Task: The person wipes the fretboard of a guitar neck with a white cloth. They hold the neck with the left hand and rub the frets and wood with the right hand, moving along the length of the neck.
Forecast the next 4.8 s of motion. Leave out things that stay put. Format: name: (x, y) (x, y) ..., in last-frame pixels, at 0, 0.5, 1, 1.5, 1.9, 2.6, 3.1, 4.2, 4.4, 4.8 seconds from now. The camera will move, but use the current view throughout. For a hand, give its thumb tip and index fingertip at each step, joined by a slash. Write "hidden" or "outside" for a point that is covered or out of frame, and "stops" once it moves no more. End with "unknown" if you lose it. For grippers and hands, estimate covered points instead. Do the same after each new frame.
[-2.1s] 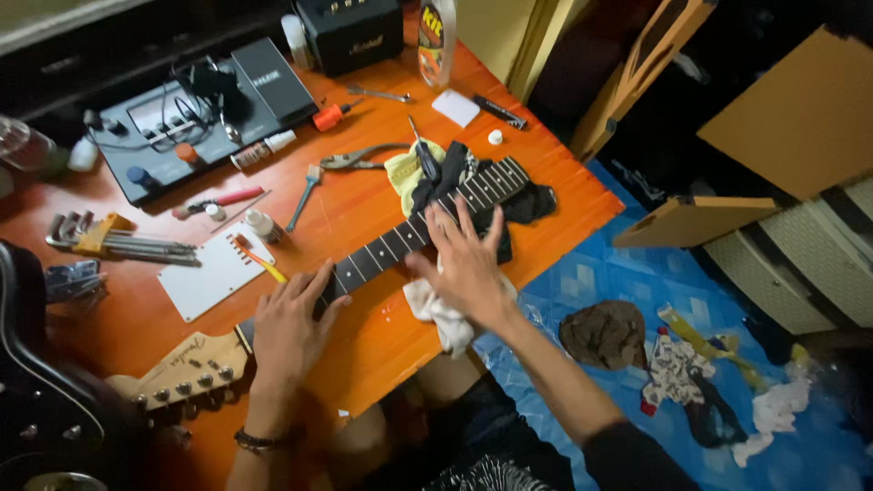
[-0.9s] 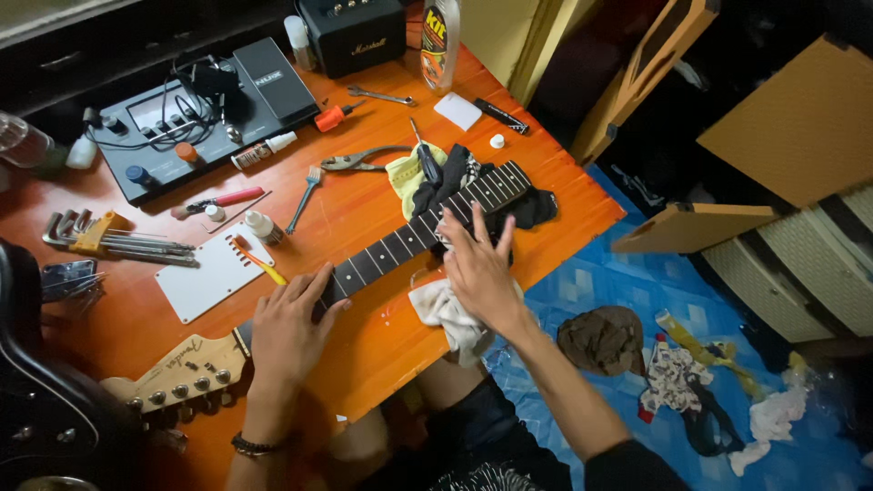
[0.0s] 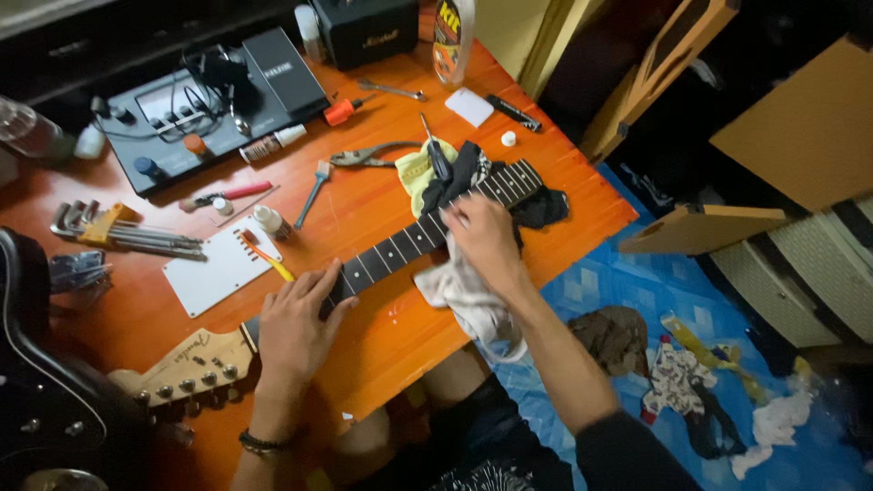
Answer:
white cloth: (472, 297) (461, 298) (462, 299) (458, 296) (458, 301) (455, 296) (454, 297) (456, 305) (456, 295) (464, 296)
right hand: (443, 221)/(451, 223) (454, 229)/(457, 230) (451, 226)/(454, 227) (448, 218)/(453, 220) (455, 230)/(461, 234) (442, 207)/(447, 211) (442, 217)/(445, 220) (457, 232)/(460, 236) (440, 209)/(444, 214) (457, 215)/(459, 216)

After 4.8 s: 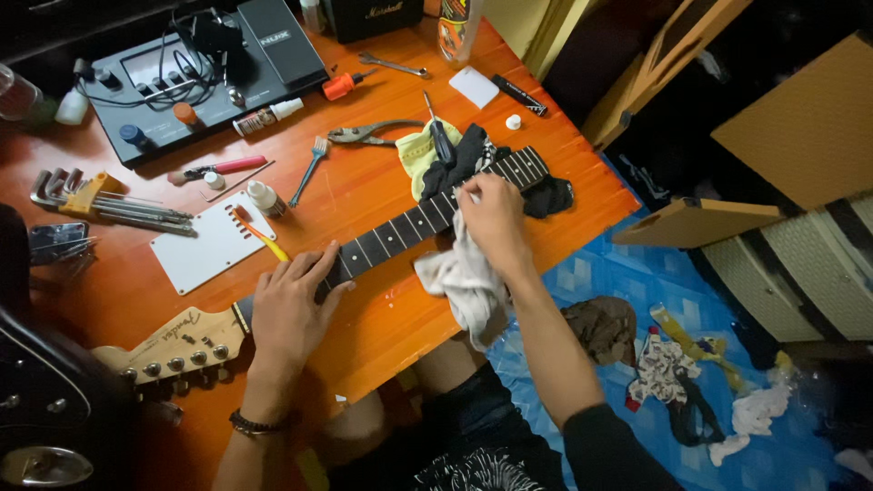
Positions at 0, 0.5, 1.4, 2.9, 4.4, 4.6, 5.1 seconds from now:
white cloth: (464, 281) (465, 271) (474, 265) (480, 267) (470, 275) (502, 280) (393, 333)
left hand: (348, 289)/(336, 246) (348, 285)/(336, 245) (347, 286)/(336, 244) (344, 286)/(336, 245) (349, 286)/(337, 244) (347, 284)/(335, 239) (334, 297)/(297, 219)
right hand: (458, 198)/(460, 200) (452, 181)/(455, 183) (459, 176)/(462, 176) (473, 196)/(475, 191) (448, 210)/(449, 210) (393, 236)/(392, 236) (328, 256)/(323, 249)

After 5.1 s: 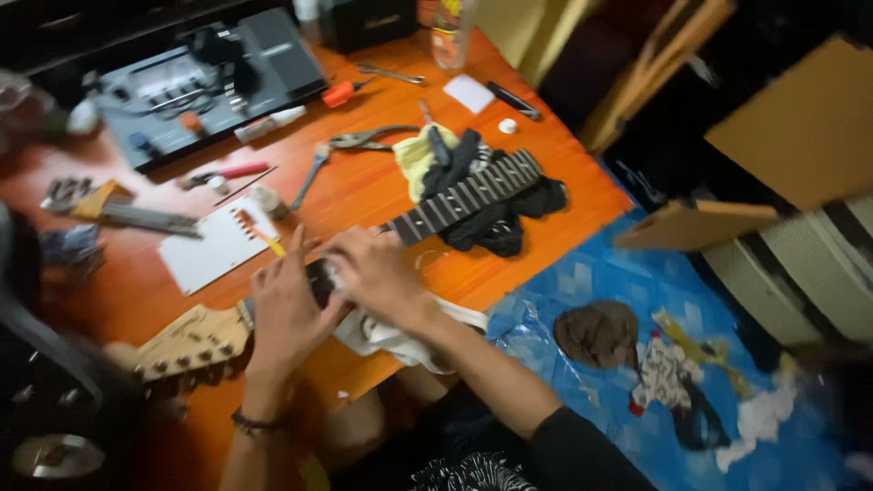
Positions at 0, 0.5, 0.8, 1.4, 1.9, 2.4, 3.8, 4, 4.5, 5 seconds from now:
small bottle with white nozzle: (269, 202) (269, 202) (276, 199) (319, 289) (484, 197) (554, 156) (513, 152) (542, 139) (518, 145) (360, 171)
left hand: (336, 299)/(299, 224) (347, 281)/(331, 259) (305, 279)/(308, 254) (306, 278)/(309, 262) (284, 253)/(287, 243) (321, 257)/(327, 252) (318, 260)/(323, 254) (324, 260)/(325, 253) (319, 260)/(323, 256) (278, 265)/(297, 256)
right hand: (329, 259)/(325, 252) (266, 228)/(267, 173) (261, 222)/(265, 189) (316, 310)/(313, 278) (464, 219)/(482, 208) (540, 169)/(550, 154) (491, 172)/(508, 161) (524, 152)/(541, 153) (499, 146)/(509, 136) (346, 191)/(348, 148)

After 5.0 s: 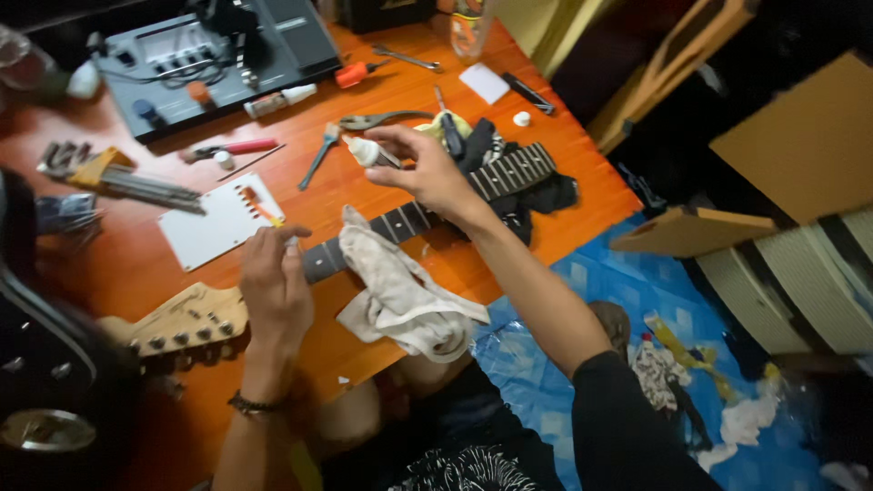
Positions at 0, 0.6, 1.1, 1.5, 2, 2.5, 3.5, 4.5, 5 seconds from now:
white cloth: (405, 297) (405, 297) (395, 307) (503, 280) (527, 256) (489, 254) (483, 258) (465, 269) (471, 265)
small bottle with white nozzle: (374, 154) (334, 196) stops
guitar neck: (363, 241) (363, 242) (364, 243) (369, 233) (380, 234) (366, 239) (353, 238) stops
left hand: (289, 244)/(308, 237) (319, 250)/(308, 245) (333, 284)/(325, 249) (325, 283)/(310, 246) (369, 272)/(342, 235) (434, 227)/(408, 210) (432, 234)/(407, 212) stops
right hand: (361, 173)/(365, 129) (323, 211)/(337, 168) (398, 270)/(388, 249) (545, 237)/(536, 225) (562, 192)/(557, 182) (499, 212)/(486, 187) (493, 221)/(475, 187) (466, 226)/(453, 203) (470, 211)/(450, 181)

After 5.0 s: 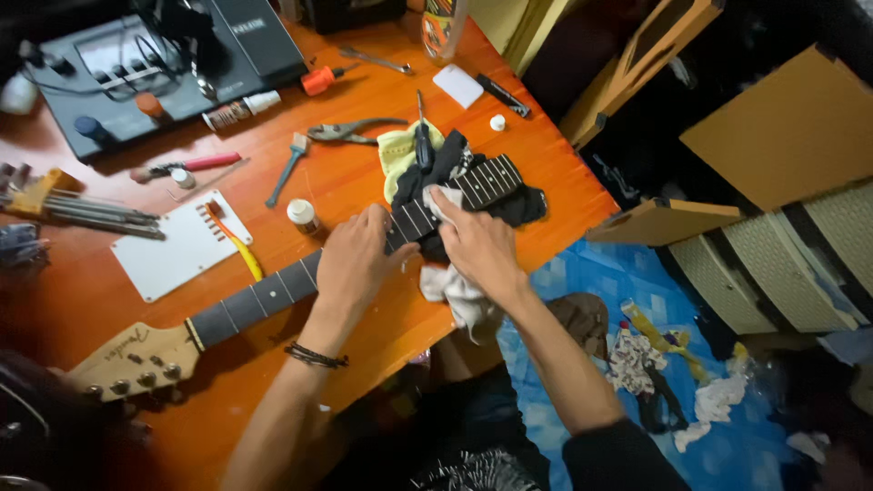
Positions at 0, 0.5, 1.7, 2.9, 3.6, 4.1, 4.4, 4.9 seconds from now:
white cloth: (454, 280) (456, 285) (461, 288) (452, 293) (440, 288) (443, 297) (436, 288) (468, 276)
right hand: (451, 229)/(430, 197) (468, 250)/(445, 213) (472, 259)/(451, 220) (460, 262)/(437, 220) (441, 255)/(416, 215) (447, 267)/(424, 223) (430, 242)/(409, 202) (476, 224)/(465, 188)

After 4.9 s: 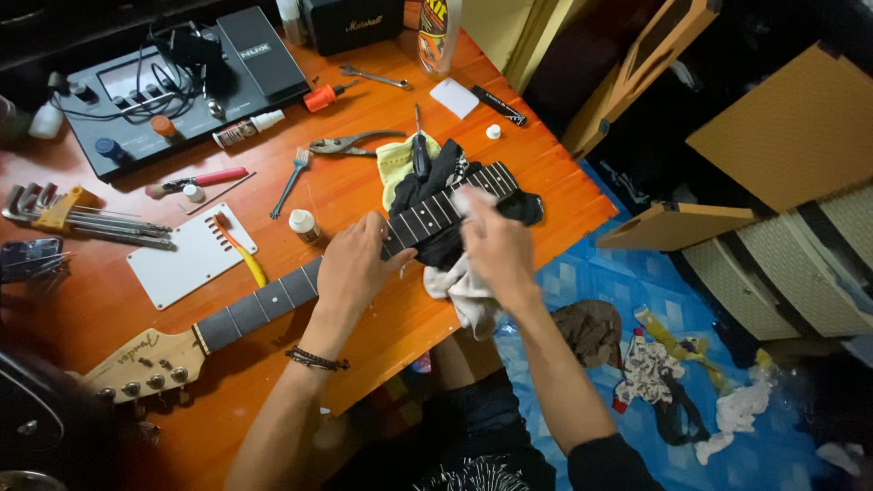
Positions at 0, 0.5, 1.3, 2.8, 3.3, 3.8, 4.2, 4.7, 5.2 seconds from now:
white cloth: (462, 280) (457, 284) (483, 270) (500, 261) (477, 279) (489, 270) (507, 251) (484, 270) (489, 262)
right hand: (468, 228)/(457, 194) (453, 244)/(432, 211) (490, 224)/(474, 188) (495, 207)/(483, 186) (474, 230)/(458, 206) (492, 217)/(484, 185) (499, 193)/(495, 182) (477, 224)/(466, 205) (474, 204)/(459, 186)

